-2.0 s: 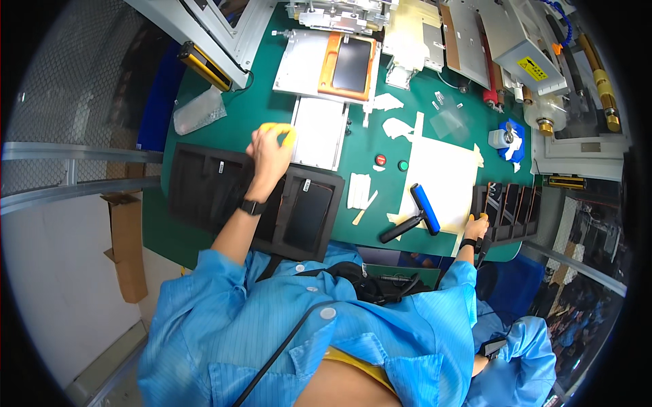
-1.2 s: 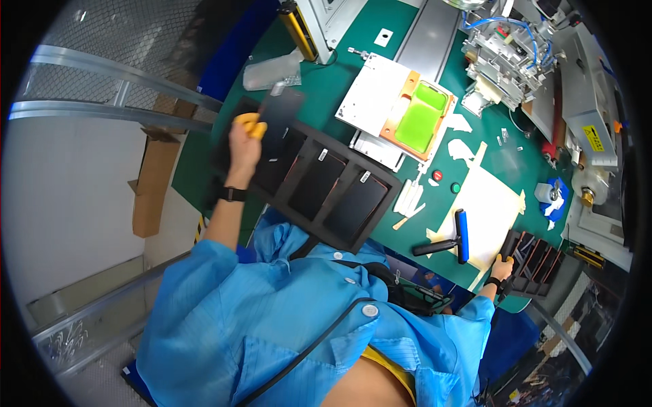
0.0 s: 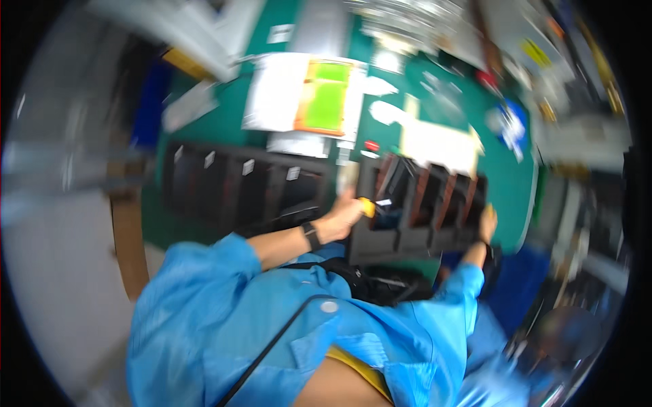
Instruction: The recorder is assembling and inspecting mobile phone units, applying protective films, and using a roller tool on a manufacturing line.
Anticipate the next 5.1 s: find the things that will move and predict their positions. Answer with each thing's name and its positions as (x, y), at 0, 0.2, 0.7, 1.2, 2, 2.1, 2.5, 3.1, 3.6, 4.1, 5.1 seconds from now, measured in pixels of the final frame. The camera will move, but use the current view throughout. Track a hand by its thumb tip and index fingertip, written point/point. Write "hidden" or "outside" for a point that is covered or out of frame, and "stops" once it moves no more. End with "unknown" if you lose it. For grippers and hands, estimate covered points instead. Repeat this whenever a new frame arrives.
black four-slot foam tray: (420, 211) (414, 200) (250, 203) (230, 197) (223, 200) stops
black phone with orange rim: (475, 201) (472, 196) (341, 202) (297, 198) (326, 93) (324, 95) (322, 92) (329, 96) stops
black phone with orange rim: (455, 199) (453, 194) (276, 191) (238, 192) hidden hidden hidden (232, 192) stops
black phone with orange rim: (429, 196) (425, 192) (220, 182) (199, 182) (192, 183) stops
black phone with orange rim: (393, 191) (390, 187) (177, 181) (167, 177) (162, 180) stops
blue roller with black handle: (415, 201) (415, 201) (415, 201) (415, 201) (415, 201) (415, 201) (413, 196) (370, 72) (340, 100) (370, 155) (435, 176)
left hand: (367, 207)/(371, 194) (358, 204)/(366, 181) (168, 180)/(172, 166) (161, 178)/(163, 165) (308, 109)/(297, 97) (321, 108)/(296, 93) (333, 107)/(303, 89) (277, 213)/(275, 198) (286, 219)/(286, 204) (285, 215)/(287, 200) (282, 206)/(285, 193)
right hand: (483, 208)/(487, 206) (486, 197)/(482, 203) (376, 209)/(378, 203) (305, 212)/(314, 204) (349, 113)/(362, 104) (380, 139)/(392, 133) (409, 192)/(417, 204) (369, 65)/(366, 80) (341, 93)/(350, 104) (370, 154)/(376, 165) (436, 170)/(434, 179)

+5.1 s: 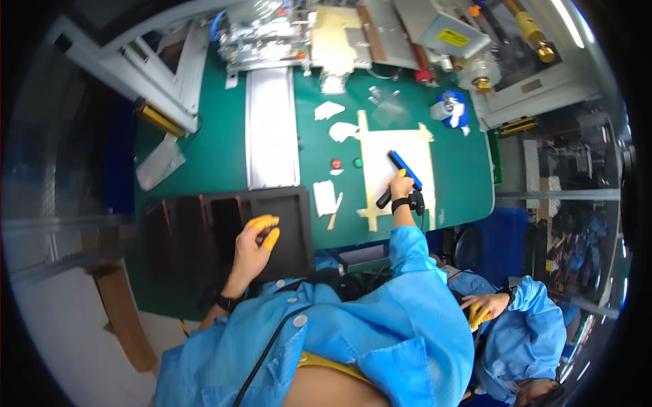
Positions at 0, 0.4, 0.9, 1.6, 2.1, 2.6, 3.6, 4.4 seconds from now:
black phone with orange rim: (294, 125) (294, 125) (294, 125) (283, 121) (273, 235) (280, 232) (286, 227) (286, 227)
black phone with orange rim: (227, 230) (227, 230) (233, 225) (324, 145) (294, 125) stops
blue roller with black handle: (401, 175) (377, 200) (381, 200) (381, 200) (381, 200) (384, 190) (308, 123) (408, 172)
left hand: (275, 233)/(276, 220) (210, 215)/(209, 205) (229, 187)/(229, 180) (288, 127)/(271, 123) (275, 252)/(254, 222) (290, 245)/(258, 221) (291, 256)/(272, 231) (283, 255)/(259, 222)
right hand: (400, 170)/(401, 179) (368, 192)/(382, 187) (248, 235)/(255, 230) (343, 153)/(347, 138) (332, 152)/(335, 141) (381, 184)/(378, 188) (305, 119)/(311, 139) (402, 165)/(400, 174)

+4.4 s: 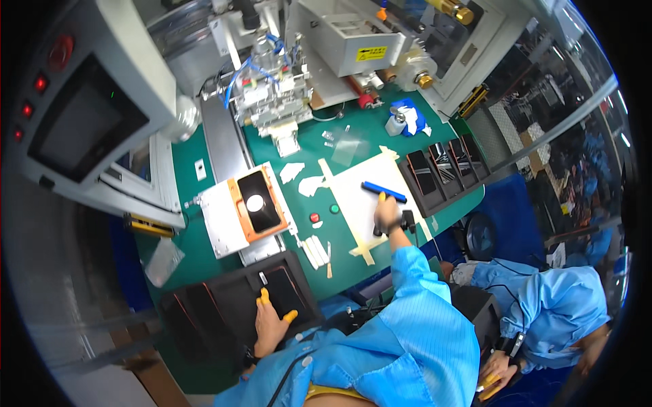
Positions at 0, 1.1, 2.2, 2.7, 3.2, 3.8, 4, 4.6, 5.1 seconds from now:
black phone with orange rim: (259, 201) (259, 201) (259, 201) (259, 201) (255, 201) (238, 312) (245, 307) stops
blue roller with black handle: (383, 197) (366, 231) (370, 235) stops
left hand: (293, 315)/(262, 293) (291, 309)/(260, 285) (265, 322)/(261, 316) (239, 285)/(236, 280) (249, 208)/(240, 208) (242, 325)/(228, 314) (261, 313)/(235, 309) (255, 316)/(231, 311) (254, 318)/(230, 314)
right hand: (376, 193)/(378, 201) (362, 231)/(366, 236) (248, 301)/(243, 298) (256, 314)/(252, 308) (274, 304)/(270, 297) (260, 304)/(257, 299) (262, 297)/(258, 292) (309, 203)/(305, 199) (299, 178)/(292, 173)

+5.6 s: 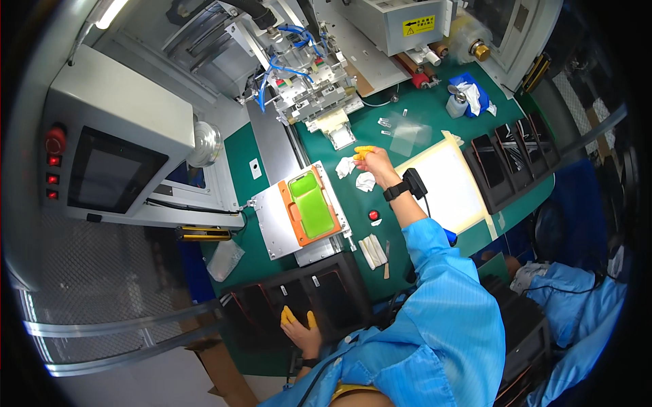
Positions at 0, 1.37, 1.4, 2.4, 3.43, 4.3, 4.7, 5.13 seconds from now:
black phone with orange rim: (260, 311) (260, 311) (260, 311) (260, 311) (262, 304) (293, 244) (317, 199) (309, 197)
blue roller with black handle: (446, 238) (446, 238) (446, 238) (446, 238) (446, 238) (446, 238) (446, 238) (432, 233)
left hand: (310, 315)/(286, 309) (316, 316)/(290, 311) (316, 316)/(290, 312) (312, 311)/(288, 306) (321, 319)/(304, 311) (277, 299)/(275, 290) (303, 252)/(299, 245) (332, 200)/(300, 202)
right hand: (365, 156)/(356, 150) (308, 119)/(296, 118) (308, 120)/(296, 118) (398, 203)/(387, 195) (277, 311)/(281, 305) (318, 243)/(313, 228) (328, 207)/(335, 190) (435, 234)/(445, 244)

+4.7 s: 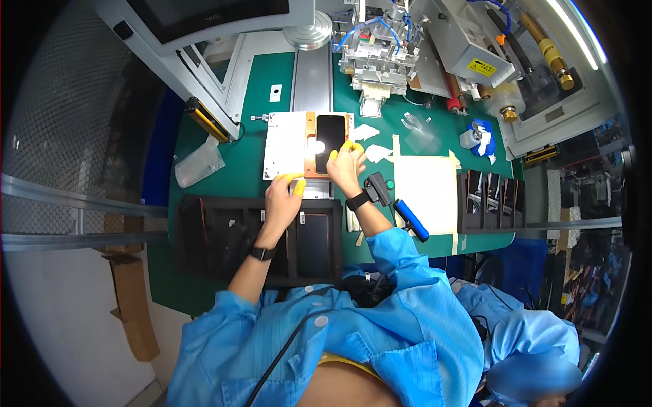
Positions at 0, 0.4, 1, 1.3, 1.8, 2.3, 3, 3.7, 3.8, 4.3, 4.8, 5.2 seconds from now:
black phone with orange rim: (193, 225) (193, 225) (193, 225) (193, 225) (193, 225) (193, 225) (193, 225) (193, 225) (193, 225) (195, 223) (255, 205) (378, 190)
blue roller with black handle: (407, 223) (406, 224) (348, 117) (347, 185) (351, 183) (415, 189) (430, 191) (406, 222) stops
left hand: (301, 183)/(299, 175) (344, 151)/(313, 139) (276, 231)/(255, 218) (265, 246)/(246, 235) (270, 246)/(254, 234) (266, 244)/(252, 232) (260, 245)/(248, 233) (272, 253)/(265, 240) (274, 257)/(267, 242) (272, 265)/(264, 250) (262, 245)/(257, 237) (295, 151)/(292, 148)
right hand: (335, 156)/(347, 145) (408, 226)/(411, 238) (347, 108)/(346, 125) (344, 177)/(352, 184) (352, 181)/(356, 191) (413, 186)/(415, 195) (429, 186)/(427, 197) (363, 191)/(374, 182) (297, 200)/(295, 189) (208, 228)/(212, 226) (276, 209)/(276, 196) (393, 197)/(394, 184)

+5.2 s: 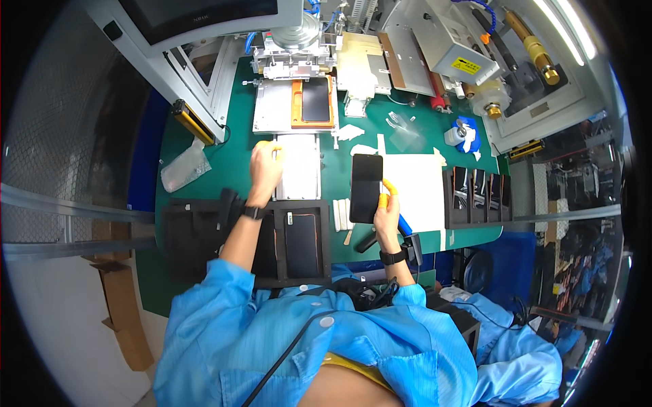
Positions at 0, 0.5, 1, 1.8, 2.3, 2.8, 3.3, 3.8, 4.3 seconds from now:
black phone with orange rim: (316, 99) (298, 139) (256, 194) (261, 216) (252, 221) (272, 217) (299, 213) (206, 242) (219, 236)
black phone with orange rim: (366, 188) (337, 155) (316, 141) stops
blue roller with black handle: (398, 224) (398, 224) (398, 224) (341, 121) (331, 128) (368, 195) (421, 183) (412, 190) (387, 215)
left hand: (282, 151)/(280, 149) (305, 144)/(291, 142) (250, 199)/(247, 185) (242, 219)/(252, 207) (231, 224)/(247, 211) (244, 209)/(266, 199) (257, 201)/(290, 192) (188, 231)/(195, 229) (218, 237)/(199, 224)
right hand: (381, 195)/(381, 182) (356, 165)/(360, 148) (375, 182)/(378, 181) (336, 114)/(338, 127) (327, 122)/(334, 136) (369, 201)/(372, 200) (418, 178)/(415, 188) (408, 188)/(409, 192) (421, 205)/(424, 213)

